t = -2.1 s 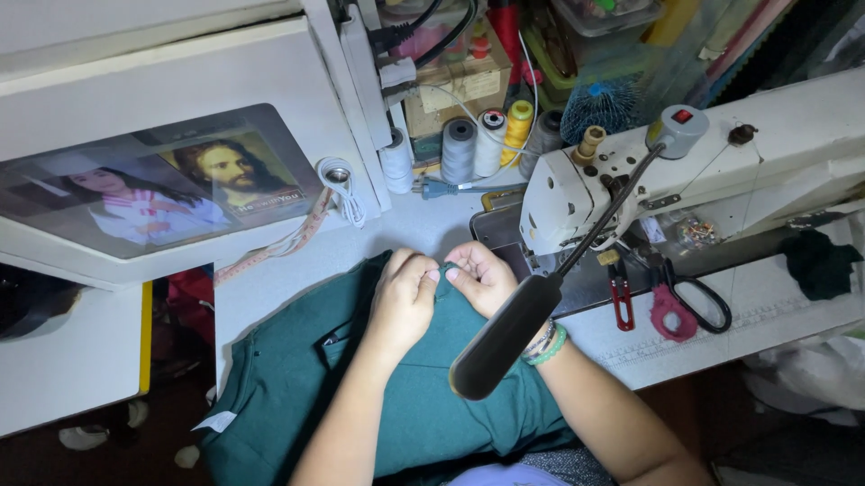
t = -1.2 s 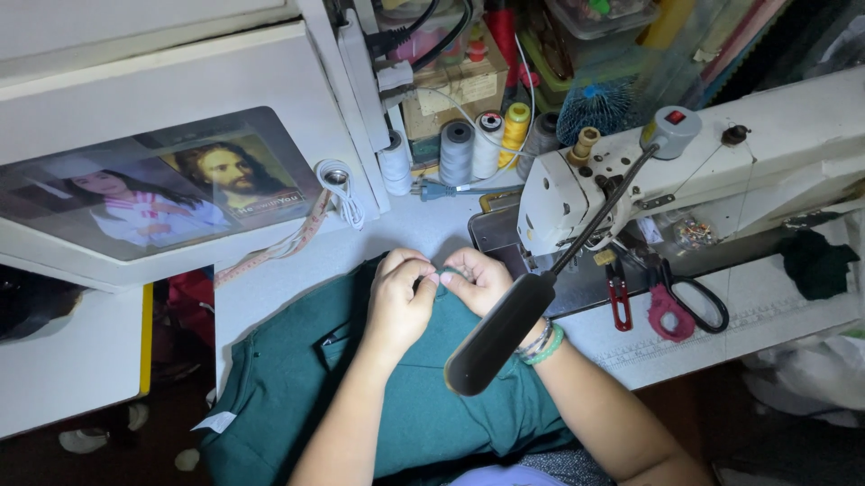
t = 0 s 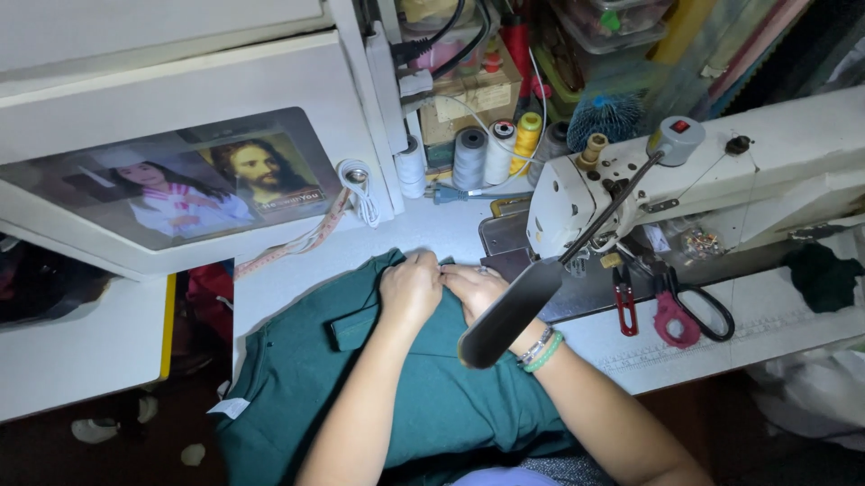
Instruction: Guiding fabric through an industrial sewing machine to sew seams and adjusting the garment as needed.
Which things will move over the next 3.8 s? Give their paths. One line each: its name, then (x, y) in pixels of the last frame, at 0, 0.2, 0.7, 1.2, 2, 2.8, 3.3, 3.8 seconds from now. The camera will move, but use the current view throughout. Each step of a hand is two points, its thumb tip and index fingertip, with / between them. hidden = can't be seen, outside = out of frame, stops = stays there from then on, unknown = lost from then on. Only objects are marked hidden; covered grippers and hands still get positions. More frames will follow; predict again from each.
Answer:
dark green shirt: (406, 375) (405, 374) (401, 382) (401, 382) (343, 396) (366, 393) (370, 383) (369, 380)
pink measuring tape: (307, 242) (307, 242) (307, 242) (307, 242) (302, 245) (350, 239) (361, 235) (368, 243)
left hand: (437, 267)/(431, 271) (428, 271)/(423, 273) (424, 270)/(422, 266) (448, 309)/(432, 282) (434, 306)/(427, 281) (438, 317)/(437, 298) (446, 315)/(438, 278) (450, 322)/(442, 276)
right hand: (455, 293)/(440, 278) (454, 303)/(440, 278) (447, 312)/(438, 276) (449, 313)/(435, 268) (309, 281)/(300, 265) (337, 276)/(324, 269) (376, 275)/(368, 275) (272, 285)/(256, 276)

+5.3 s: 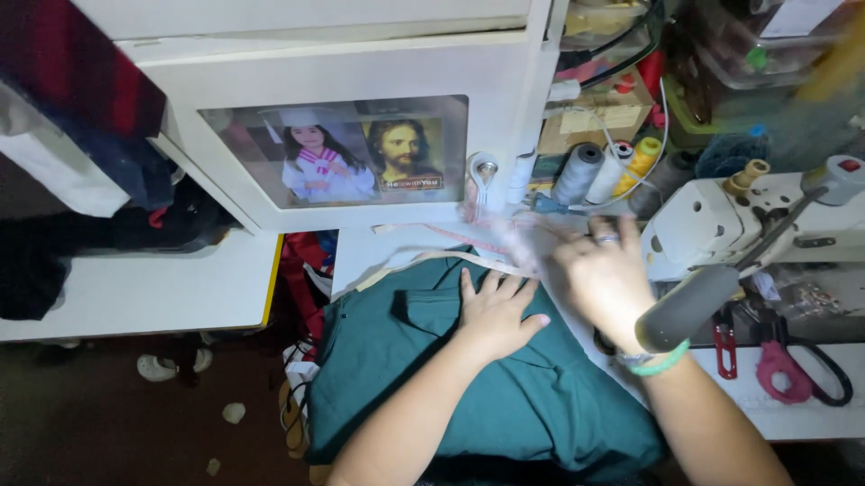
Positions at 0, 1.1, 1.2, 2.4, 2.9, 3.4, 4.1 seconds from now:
pink measuring tape: (480, 243) (508, 239) (508, 239) (485, 238) (501, 234) stops
left hand: (546, 317)/(534, 283) (537, 295)/(530, 274) (534, 297)/(528, 275) (539, 328)/(530, 291) (539, 350)/(533, 312) (527, 322)/(527, 309) (517, 287)/(514, 279)
right hand: (563, 269)/(554, 256) (430, 321)/(418, 321) (411, 311)/(407, 314) (540, 244)/(544, 244) (537, 293)/(539, 292) (536, 295)/(536, 298) (533, 297)/(532, 280)

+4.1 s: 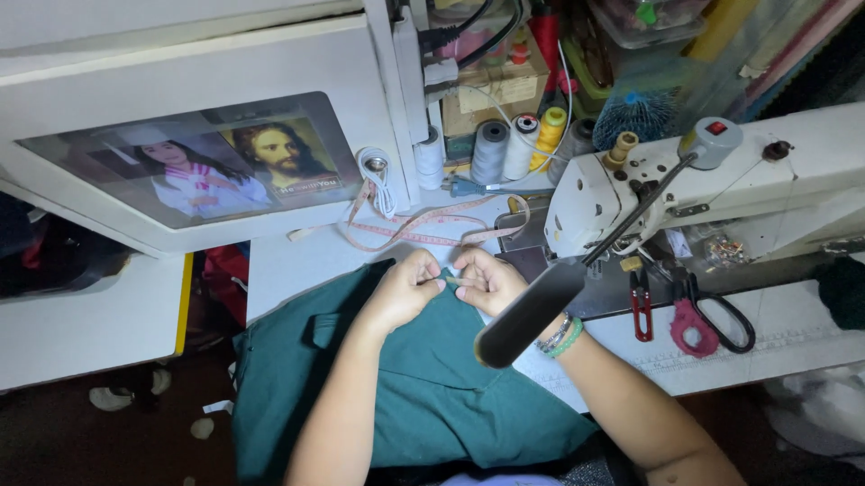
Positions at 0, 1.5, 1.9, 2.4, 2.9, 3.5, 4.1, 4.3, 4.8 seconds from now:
left hand: (438, 285)/(436, 276) (436, 295)/(439, 284) (433, 287)/(435, 278) (439, 291)/(438, 265) (440, 290)/(447, 282) (440, 297)/(447, 290) (441, 290)/(452, 286) (442, 286)/(454, 287) (448, 287)/(452, 276)
right hand: (461, 290)/(458, 273) (464, 292)/(440, 293) (463, 295)/(450, 289) (454, 289)/(450, 286) (454, 288)/(456, 277) (469, 290)/(450, 256) (468, 294)/(455, 279) (471, 295)/(457, 276) (472, 284)/(467, 262)

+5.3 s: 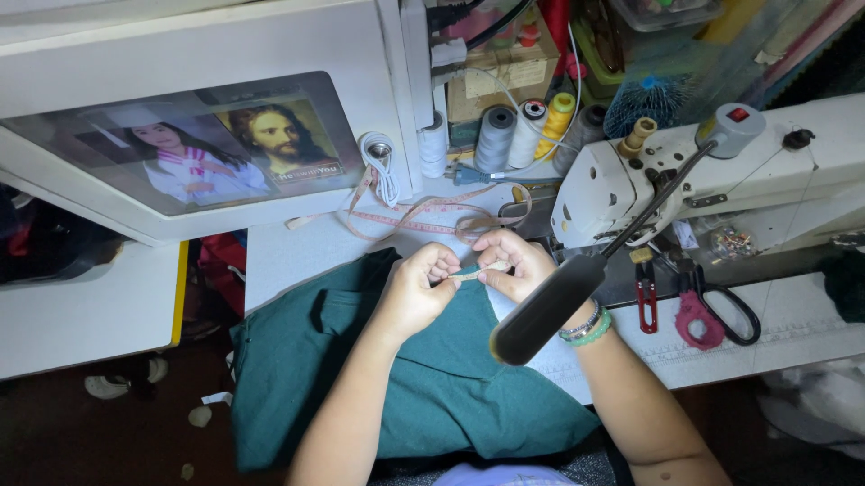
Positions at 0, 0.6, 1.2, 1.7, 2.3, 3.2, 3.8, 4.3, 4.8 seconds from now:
pink measuring tape: (426, 217) (426, 217) (427, 217) (427, 216) (428, 217) (428, 216) (428, 217) (426, 218) (377, 235)
left hand: (454, 281)/(456, 267) (453, 282)/(454, 267) (450, 279)/(452, 265) (446, 279)/(447, 266) (446, 280)/(445, 268) (440, 279)/(444, 266) (440, 279)/(444, 266) (436, 279)/(440, 266) (436, 275)/(437, 264)
right hand: (479, 276)/(475, 252) (481, 275)/(476, 253) (480, 268)/(476, 252) (477, 268)/(472, 251) (477, 268)/(472, 251) (477, 269)/(473, 252) (476, 269)/(470, 252) (480, 255)/(476, 243) (62, 299)/(19, 304)

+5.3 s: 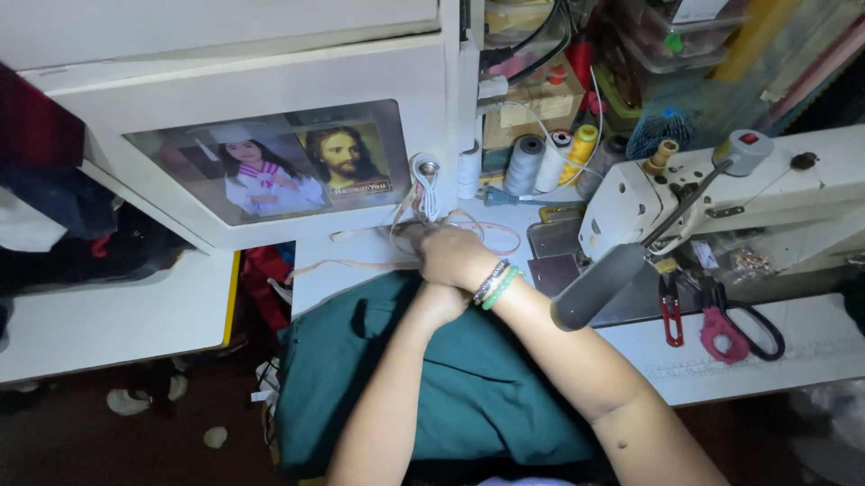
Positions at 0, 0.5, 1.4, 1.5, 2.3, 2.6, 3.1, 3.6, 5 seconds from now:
pink measuring tape: (412, 243) (431, 229) stops
left hand: (473, 270)/(475, 272) (467, 279)/(465, 267) (467, 278)/(473, 274) (468, 280)/(473, 275) (466, 276)/(471, 279) (465, 279)/(476, 274) (465, 277)/(471, 264) (474, 280)/(470, 264) (459, 270)/(459, 260)
right hand: (420, 259)/(424, 255) (437, 250)/(427, 237) (481, 273)/(481, 262) (479, 273)/(481, 262) (476, 276)/(476, 258) (478, 278)/(479, 268) (478, 277)/(478, 265) (476, 274)/(479, 261) (510, 218)/(512, 200)

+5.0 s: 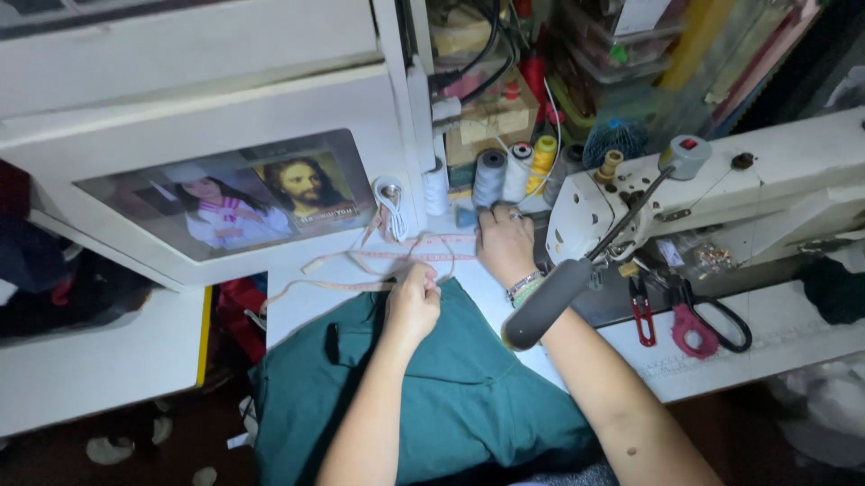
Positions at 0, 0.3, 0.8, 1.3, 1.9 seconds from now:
dark green shirt: (426, 392) (419, 384) (421, 387) (422, 390) (420, 370)
blue-gray power plug with cord: (466, 216) (471, 207) (459, 153) (455, 154) (452, 145)
right hand: (481, 233)/(482, 215) (481, 217)/(485, 208) (475, 159)/(463, 143) (465, 152)/(458, 147) (472, 276)/(457, 243)

